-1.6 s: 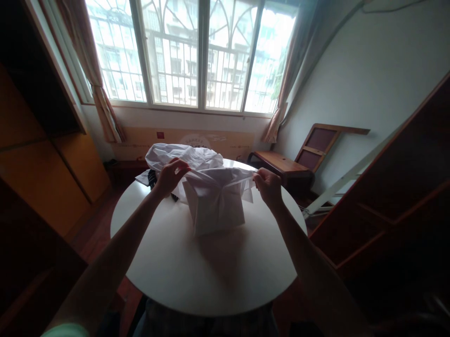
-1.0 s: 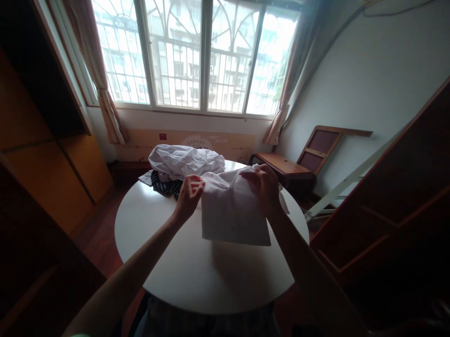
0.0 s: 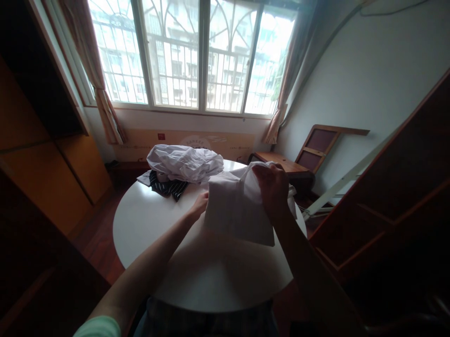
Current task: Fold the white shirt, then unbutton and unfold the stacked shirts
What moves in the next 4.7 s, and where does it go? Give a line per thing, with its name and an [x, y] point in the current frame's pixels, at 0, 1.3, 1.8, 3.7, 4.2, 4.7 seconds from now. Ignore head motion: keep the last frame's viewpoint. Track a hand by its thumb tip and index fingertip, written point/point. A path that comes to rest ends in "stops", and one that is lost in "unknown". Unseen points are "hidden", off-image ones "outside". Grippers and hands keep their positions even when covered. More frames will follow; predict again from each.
white button-up shirt: [239, 206] [227, 198] [238, 169] hidden [231, 250] [230, 249]
right hand: [272, 166]/[275, 169] [240, 178]/[244, 184] [290, 169]/[286, 175] unknown

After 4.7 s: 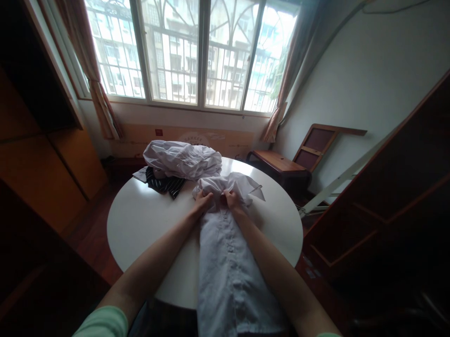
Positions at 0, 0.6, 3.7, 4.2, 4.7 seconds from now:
white button-up shirt: [226, 247] [225, 247] [226, 250] [226, 250] [235, 242]

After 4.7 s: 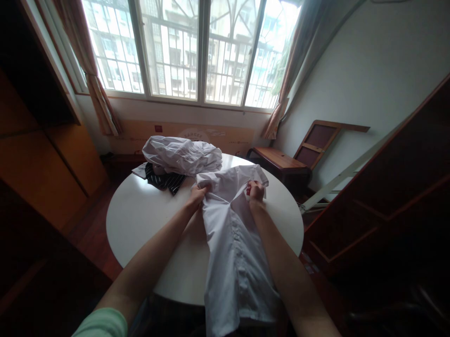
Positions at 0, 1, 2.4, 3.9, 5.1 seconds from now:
white button-up shirt: [236, 239] [232, 237] [225, 224] stops
left hand: [213, 186]/[211, 184] [225, 211]/[229, 208] [218, 204]/[215, 205] [215, 203]/[216, 202] [213, 203]/[220, 202]

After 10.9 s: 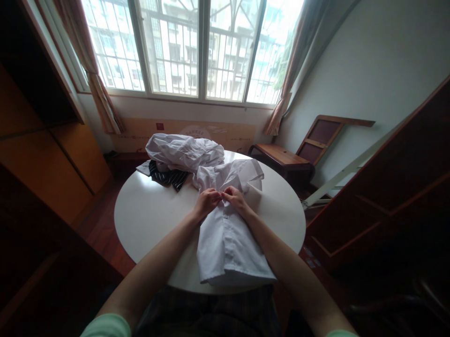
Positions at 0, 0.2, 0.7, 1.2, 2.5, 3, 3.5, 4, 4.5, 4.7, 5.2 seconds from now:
left hand: [220, 198]/[221, 201] [220, 198]/[221, 201] [218, 194]/[224, 188] [233, 210]/[229, 210] [229, 201]/[225, 204] [222, 197]/[226, 197] stops
right hand: [221, 193]/[225, 195] [221, 193]/[225, 193] [236, 183]/[238, 184] [245, 179]/[246, 180] [230, 193]/[229, 196] [223, 192]/[227, 194] stops

